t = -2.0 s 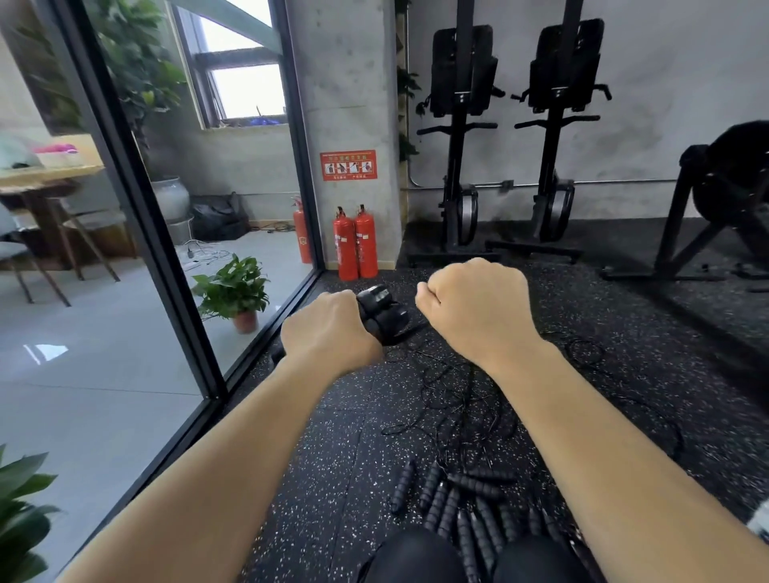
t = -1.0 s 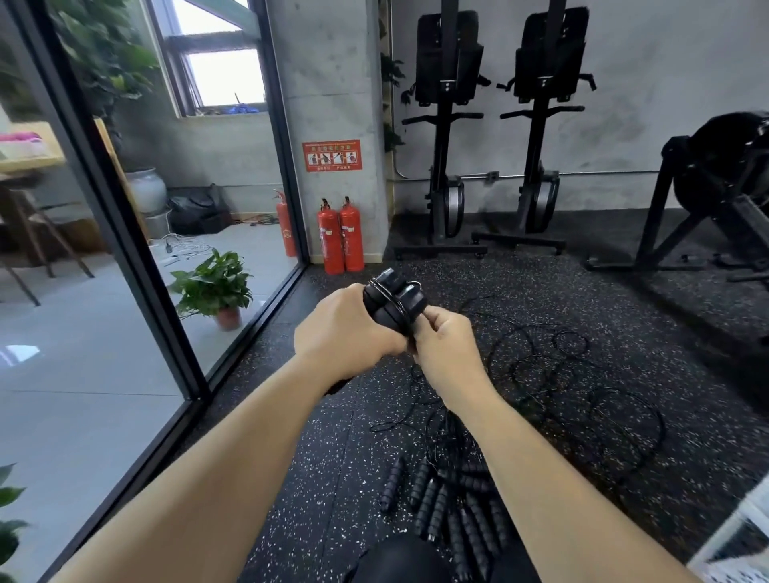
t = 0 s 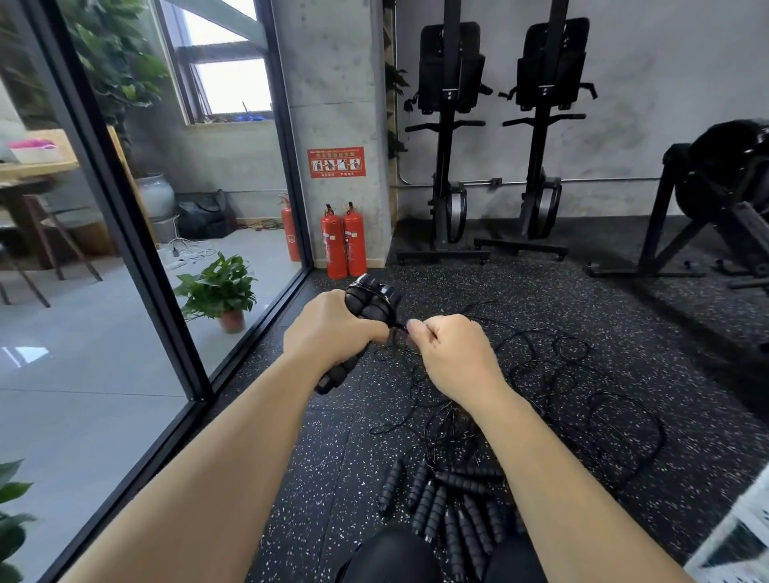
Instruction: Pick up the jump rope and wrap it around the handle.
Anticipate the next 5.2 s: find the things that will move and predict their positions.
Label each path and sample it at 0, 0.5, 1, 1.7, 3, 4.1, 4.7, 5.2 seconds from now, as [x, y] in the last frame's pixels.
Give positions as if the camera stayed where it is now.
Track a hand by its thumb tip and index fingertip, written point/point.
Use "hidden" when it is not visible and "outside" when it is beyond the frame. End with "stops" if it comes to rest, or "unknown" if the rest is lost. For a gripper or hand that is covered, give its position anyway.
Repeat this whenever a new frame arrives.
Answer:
black jump rope with foam handles: [367, 310] [397, 316] [438, 335] [402, 297] [409, 311] [417, 302] [421, 301] [415, 301]
left hand: [390, 335]/[367, 326] [401, 341]/[380, 321] [430, 366]/[426, 324] [428, 328]/[396, 322] [400, 336]/[386, 303] [433, 338]/[406, 326] [435, 336]/[402, 325] [412, 327]/[385, 303]
right hand: [408, 316]/[429, 358] [385, 252]/[423, 271] [399, 269]/[446, 285] [412, 307]/[428, 336] [397, 249]/[431, 279] [430, 306]/[439, 338] [457, 302]/[434, 343] [444, 281]/[468, 320]

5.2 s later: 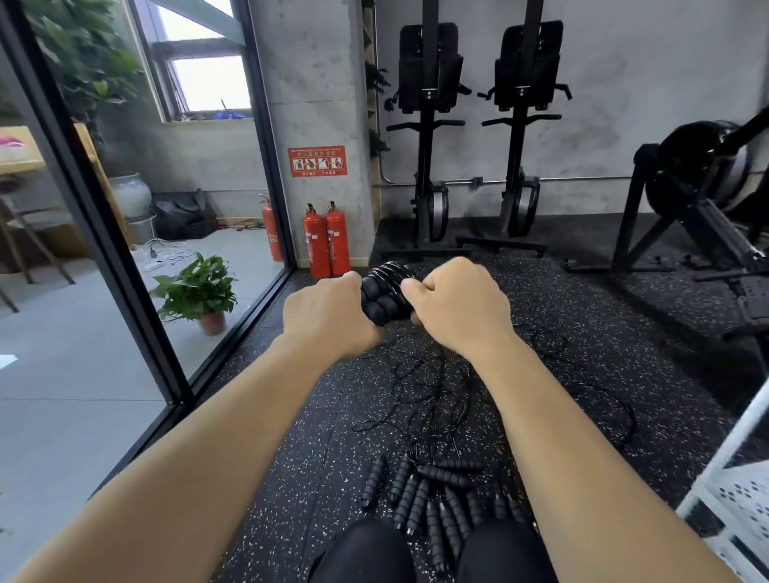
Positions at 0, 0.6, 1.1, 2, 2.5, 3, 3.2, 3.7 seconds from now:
black jump rope with foam handles: [384, 296] [415, 352] [436, 333] [376, 293] [437, 345] [455, 339] [450, 315] [381, 289]
left hand: [383, 322]/[356, 298] [379, 366]/[388, 336] [400, 368]/[415, 333] [369, 317]/[349, 313] [411, 350]/[408, 319] [426, 367]/[459, 331] [430, 357]/[417, 323] [385, 343]/[371, 323]
right hand: [411, 276]/[435, 312] [394, 262]/[435, 300] [422, 318]/[413, 332] [402, 308]/[423, 335] [404, 267]/[444, 296] [439, 303]/[457, 331] [454, 322]/[458, 324] [424, 321]/[427, 356]

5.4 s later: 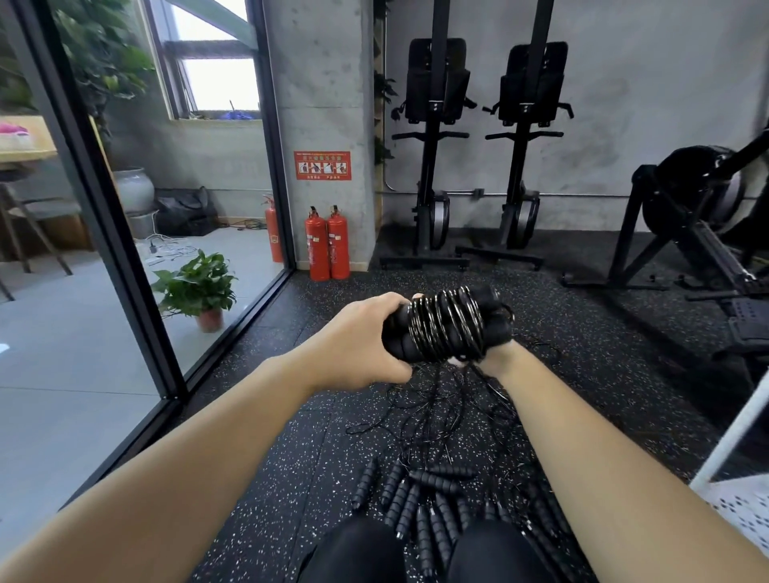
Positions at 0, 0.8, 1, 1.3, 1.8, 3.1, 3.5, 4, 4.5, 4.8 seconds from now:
black jump rope with foam handles: [440, 327] [368, 291] [373, 296] [406, 352] [419, 379] [386, 323] [393, 337] [391, 350] [391, 341] [388, 340]
left hand: [403, 368]/[409, 332] [365, 332]/[349, 328] [367, 327]/[348, 323] [384, 345]/[378, 315] [371, 395]/[390, 360] [393, 339]/[408, 355] [398, 348]/[411, 357] [392, 369]/[399, 375] [395, 351]/[400, 364] [392, 348]/[399, 361]
right hand: [453, 327]/[441, 336] [404, 335]/[423, 359] [392, 332]/[410, 350] [378, 332]/[395, 344] [386, 342]/[417, 354] [422, 344]/[412, 345] [418, 340]/[420, 348] [397, 367]/[397, 371] [394, 352]/[396, 351] [392, 355]/[399, 337]

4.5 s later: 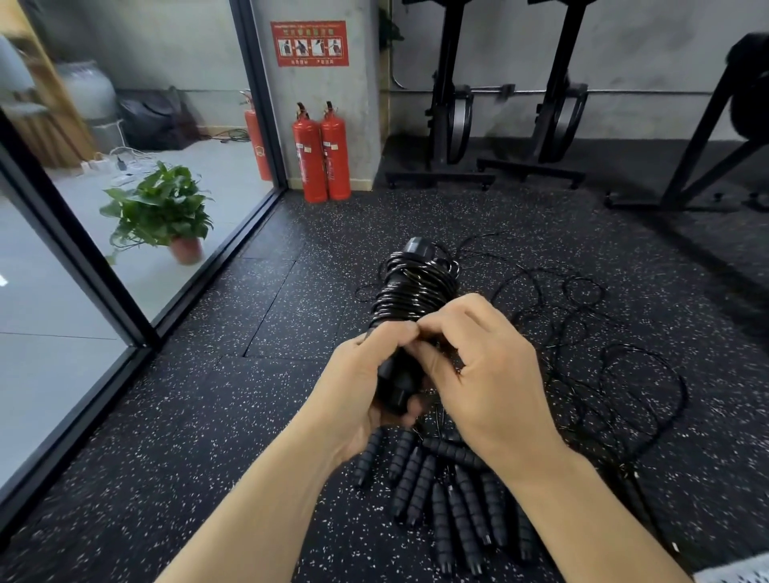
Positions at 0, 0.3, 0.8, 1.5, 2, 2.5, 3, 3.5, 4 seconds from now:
black jump rope with foam handles: [408, 310] [404, 307] [388, 308] [382, 305] [393, 334] [409, 339] [417, 337] [475, 347] [628, 423]
left hand: [416, 327]/[425, 350] [410, 321]/[423, 346] [401, 326]/[413, 345] [389, 319]/[413, 351] [394, 335]/[410, 372] [411, 345]/[428, 371] [416, 340]/[432, 361] [473, 360]/[502, 385] [615, 428]/[644, 481]
right hand: [414, 336]/[418, 330] [410, 338]/[426, 305] [399, 344]/[410, 318] [388, 335]/[395, 330] [410, 340]/[392, 326] [434, 336]/[437, 333] [492, 298]/[482, 302] [476, 341]/[473, 354] [608, 393]/[577, 401]

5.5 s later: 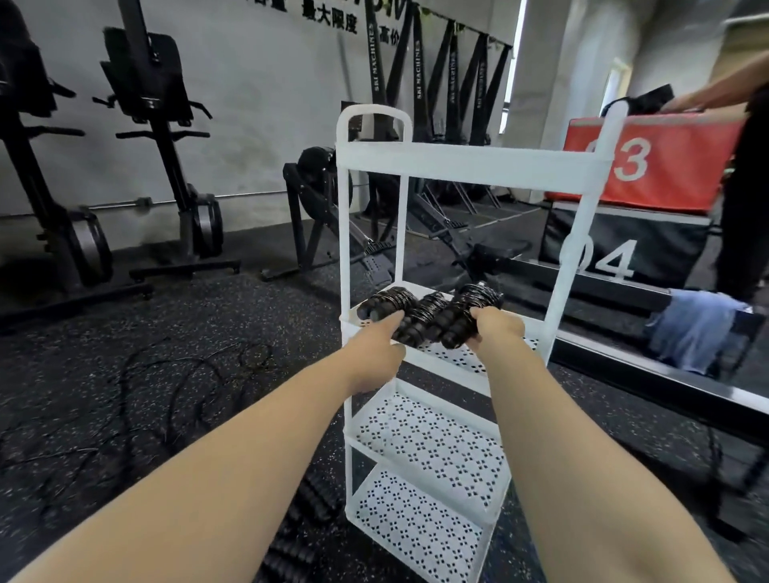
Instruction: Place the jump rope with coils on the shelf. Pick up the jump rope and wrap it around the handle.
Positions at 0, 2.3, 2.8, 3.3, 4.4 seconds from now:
black jump rope with foam handles: [464, 314] [409, 336] hidden hidden hidden
left hand: [397, 341]/[400, 310] outside/[2, 401] outside outside outside
right hand: [459, 313]/[471, 319] [124, 408]/[121, 415] [56, 503]/[47, 511] [89, 541]/[70, 551] [106, 557]/[87, 562]

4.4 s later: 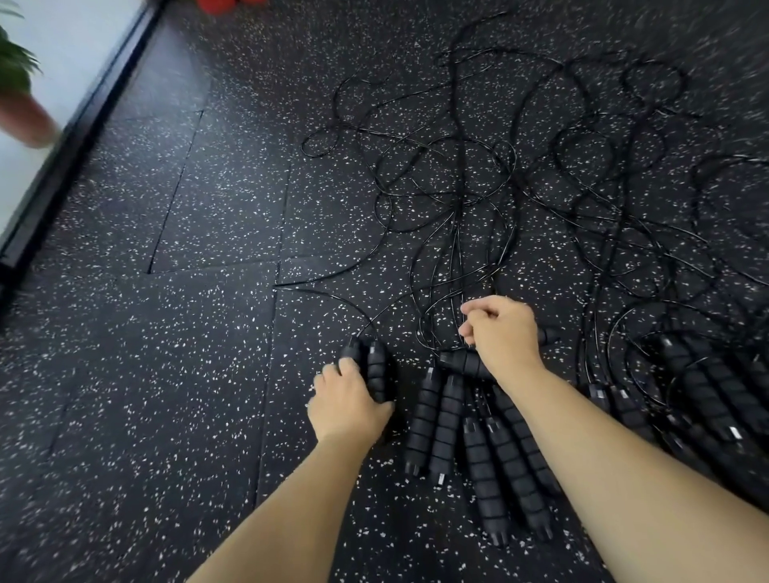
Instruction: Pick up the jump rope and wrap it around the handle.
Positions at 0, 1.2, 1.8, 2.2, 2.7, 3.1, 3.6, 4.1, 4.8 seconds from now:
black jump rope with foam handles: [367, 375] [184, 326] hidden hidden hidden hidden hidden hidden hidden
left hand: [391, 399]/[351, 371] [212, 352]/[151, 326] unknown
right hand: [478, 317]/[457, 311] [495, 273]/[458, 277] unknown

